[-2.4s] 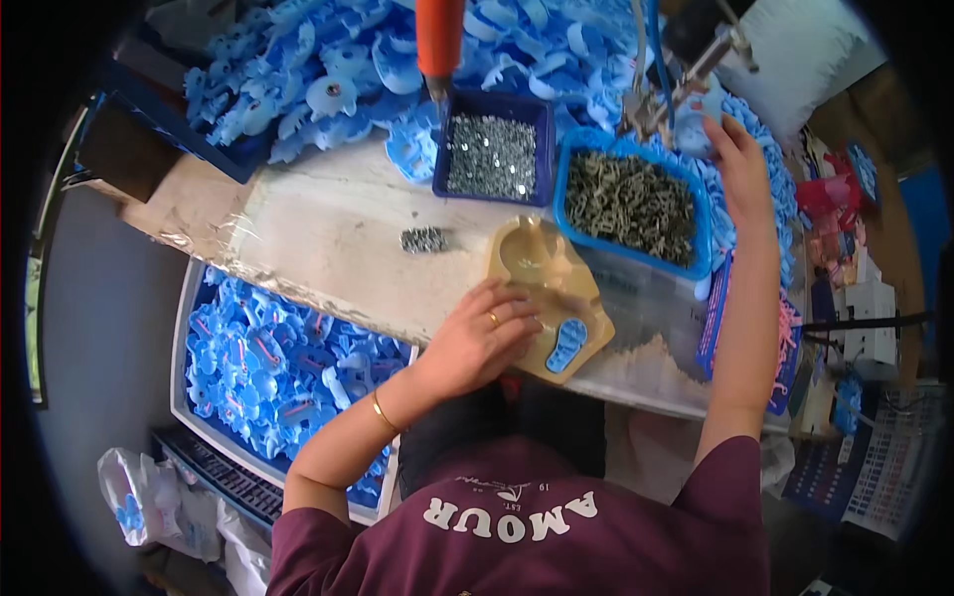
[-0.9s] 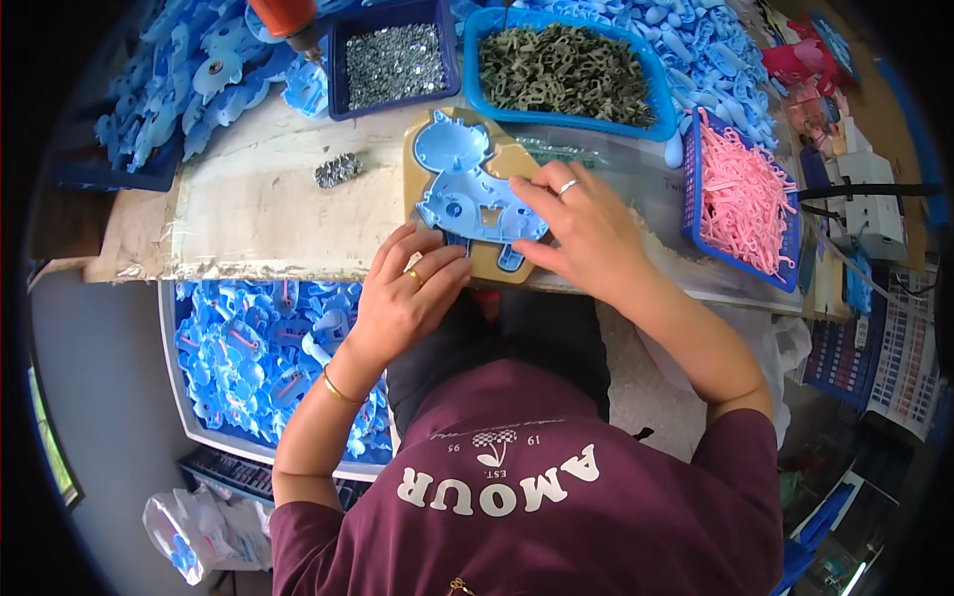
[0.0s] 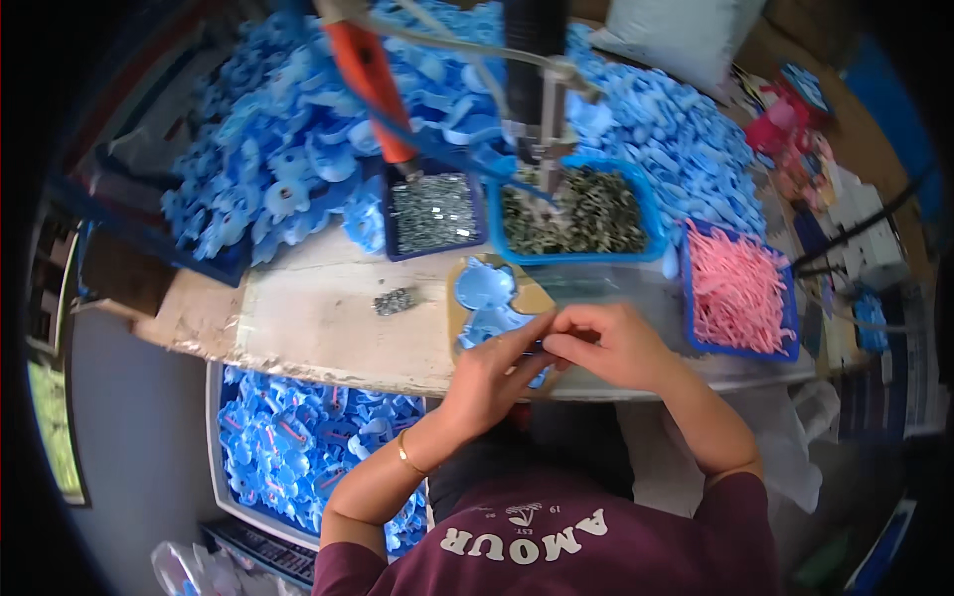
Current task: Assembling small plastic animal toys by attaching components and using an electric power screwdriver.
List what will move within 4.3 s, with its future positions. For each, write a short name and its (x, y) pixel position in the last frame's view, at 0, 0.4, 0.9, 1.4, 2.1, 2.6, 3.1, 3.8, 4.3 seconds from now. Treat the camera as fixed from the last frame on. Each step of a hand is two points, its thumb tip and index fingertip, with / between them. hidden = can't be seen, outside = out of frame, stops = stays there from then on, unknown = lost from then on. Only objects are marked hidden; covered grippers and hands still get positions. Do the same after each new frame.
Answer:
thin pink plastic link: hidden hidden hidden (558, 336) (534, 334) (530, 338) (530, 349) (497, 333) (501, 337)
small olive ring connector: (546, 341) (529, 349) (533, 348) (532, 347) (512, 342) (507, 344) (513, 349) (484, 332) hidden
left hand: (545, 363)/(544, 314) (523, 363)/(528, 340) (526, 356)/(535, 334) (517, 334)/(526, 326) (499, 328)/(509, 331) (497, 321)/(505, 324) (501, 339)/(506, 332) (448, 327)/(454, 312) (484, 367)/(491, 344)
right hand: (547, 347)/(546, 339) (735, 250)/(734, 242) (714, 253)/(711, 243) (584, 316)/(584, 302) (554, 328)/(557, 318) (551, 340)/(554, 332) (542, 355)/(538, 336) (498, 338)/(503, 330) (514, 342)/(513, 333)

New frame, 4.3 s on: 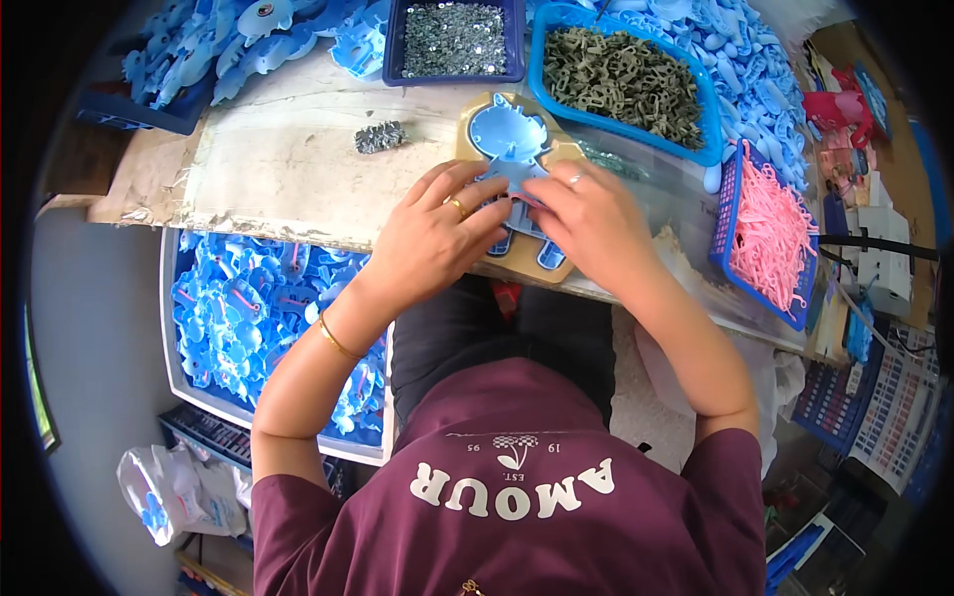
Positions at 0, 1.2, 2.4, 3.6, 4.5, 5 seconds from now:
orange electric screwdriver: hidden outside outside (679, 83) outside hidden
thin pink plastic link: (522, 198) (549, 205) stops
left hand: (492, 231)/(508, 204) (436, 120)/(432, 112) (515, 111)/(508, 97) (551, 243)/(556, 211) (527, 233)/(535, 205) (516, 238)/(531, 197)

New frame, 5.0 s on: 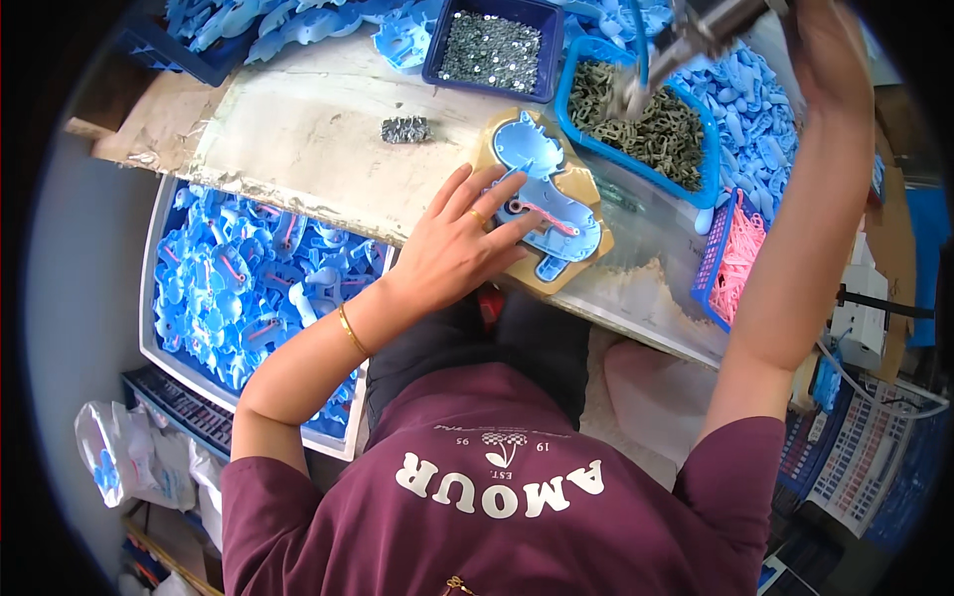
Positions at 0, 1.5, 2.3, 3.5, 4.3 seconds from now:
blue animal body shell: (540, 189) (212, 257) hidden hidden hidden
small blue toy leg: hidden hidden (732, 209) (536, 228) (510, 239)
thin pink plastic link: (549, 219) (249, 258) hidden hidden hidden
left hand: (517, 251)/(538, 215) (183, 288)/(179, 267) (559, 272)/(597, 224) (495, 264)/(519, 236) (421, 87)/(425, 54)

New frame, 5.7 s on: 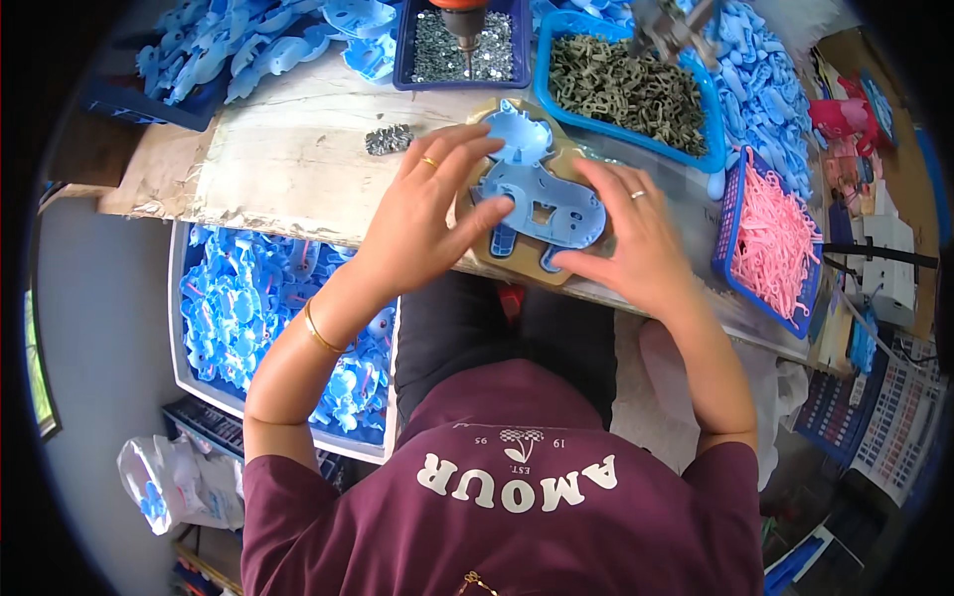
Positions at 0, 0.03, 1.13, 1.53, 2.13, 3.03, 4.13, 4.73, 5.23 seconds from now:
thin pink plastic link: hidden hidden hidden hidden hidden (750, 154) (602, 192) (568, 218) (526, 201)
small olive ring connector: hidden hidden hidden hidden (671, 80) hidden (572, 196) (547, 212) (510, 192)
left hand: (507, 203)/(501, 141) (511, 214)/(509, 151) (543, 237)/(563, 183) (540, 241)/(561, 186) (543, 239)/(559, 185) (581, 198)/(586, 193) (563, 171)/(565, 182) (546, 190)/(554, 195) (480, 155)/(480, 147)
right hand: (564, 249)/(579, 164) (572, 251)/(587, 167) (572, 250)/(585, 192) (649, 136)/(648, 121) (670, 83)/(664, 83) (748, 153)/(753, 142) (625, 198)/(636, 192) (562, 229)/(563, 212) (524, 207)/(529, 198)

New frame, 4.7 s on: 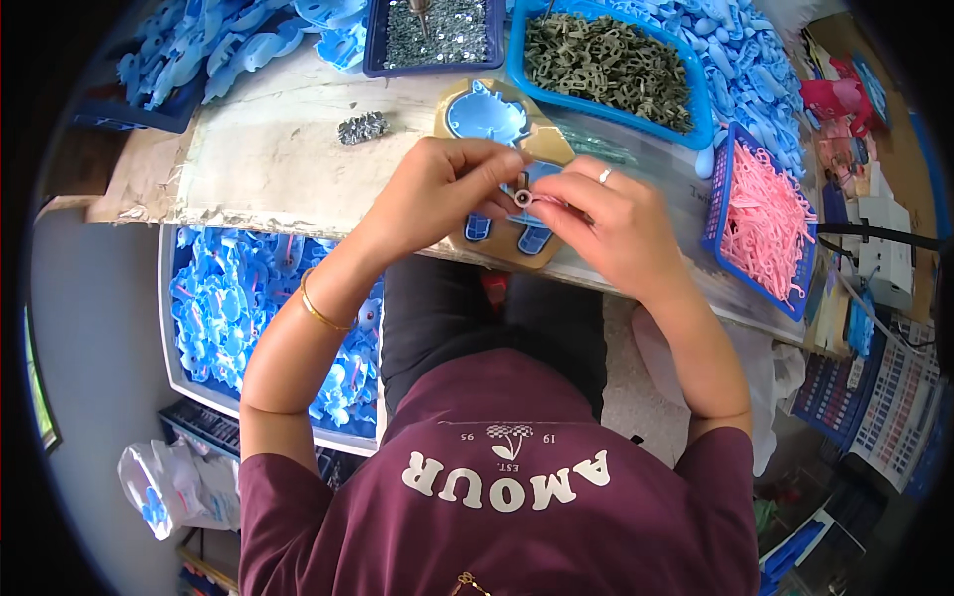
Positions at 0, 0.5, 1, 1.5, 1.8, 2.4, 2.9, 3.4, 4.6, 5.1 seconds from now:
orange electric screwdriver: (420, 9) (420, 9) (420, 9) (420, 9) (420, 9) outside outside outside (656, 68) (557, 7)
thin pink plastic link: (546, 198) (502, 183) (514, 190) (518, 182) (529, 189) stops
small olive ring connector: (523, 194) (485, 175) stops
left hand: (521, 171)/(531, 176) (451, 139)/(453, 131) (480, 217)/(488, 187) (480, 214)/(485, 182) (472, 168)/(472, 148) (454, 40)/(444, 36) (453, 51)/(447, 47) (534, 158)/(513, 138) (533, 224)/(530, 198) (528, 223)/(538, 199)
right hand: (540, 211)/(540, 192) (502, 190)/(506, 180) (539, 199)/(544, 190) (546, 198)/(551, 187) outside outside outside outside (567, 111)/(567, 88) (503, 15)/outside

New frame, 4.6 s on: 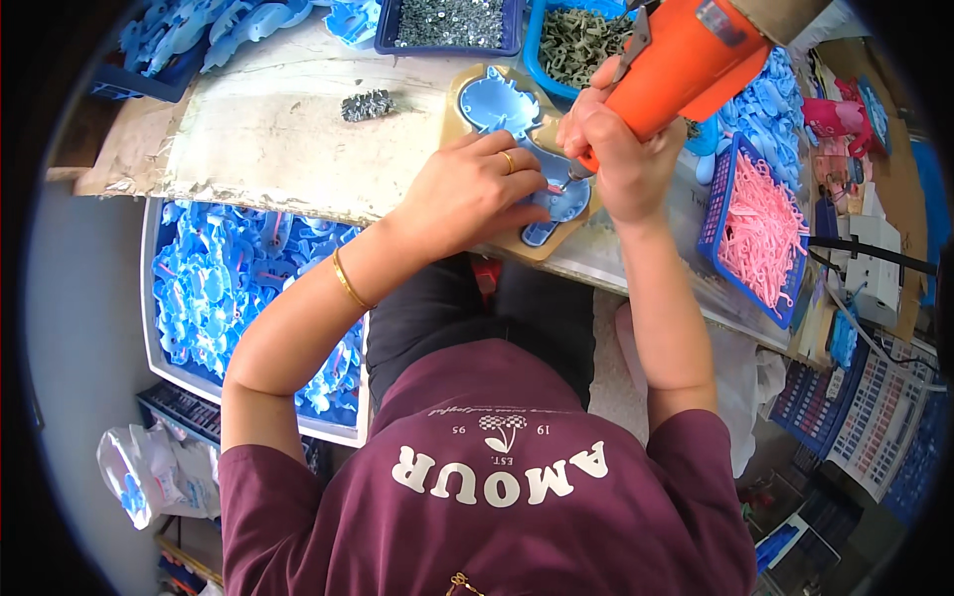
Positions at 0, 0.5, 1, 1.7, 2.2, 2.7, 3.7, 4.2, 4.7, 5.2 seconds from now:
orange electric screwdriver: (674, 72) (589, 0) outside stops
black and silver pneumatic screwdriver: hidden hidden outside (599, 32) (610, 37) outside stops
blue animal body shell: (517, 146) (521, 143) (520, 146) (522, 149) (518, 146) (351, 229) hidden hidden hidden hidden
small blue toy leg: (537, 234) (537, 234) (537, 234) (537, 234) (537, 234) (351, 318) hidden hidden hidden hidden
small blue toy leg: hidden hidden hidden hidden hidden hidden (533, 183) (504, 197) (507, 202) (487, 189)
small blue toy leg: hidden hidden hidden hidden hidden hidden hidden hidden (660, 136) (540, 212)
thin pink plastic link: (550, 189) (550, 189) (550, 189) (550, 189) (550, 189) (381, 241) hidden hidden hidden hidden
left hand: (536, 215)/(535, 189) (531, 214)/(544, 191) (485, 211)/(500, 182) (503, 216)/(516, 173) (497, 214)/(508, 179) (302, 279)/(298, 265) (518, 212)/(561, 183) (491, 236)/(516, 203) (493, 237)/(517, 208) (481, 229)/(495, 190)
right hand: (586, 105)/(588, 81) outside unknown

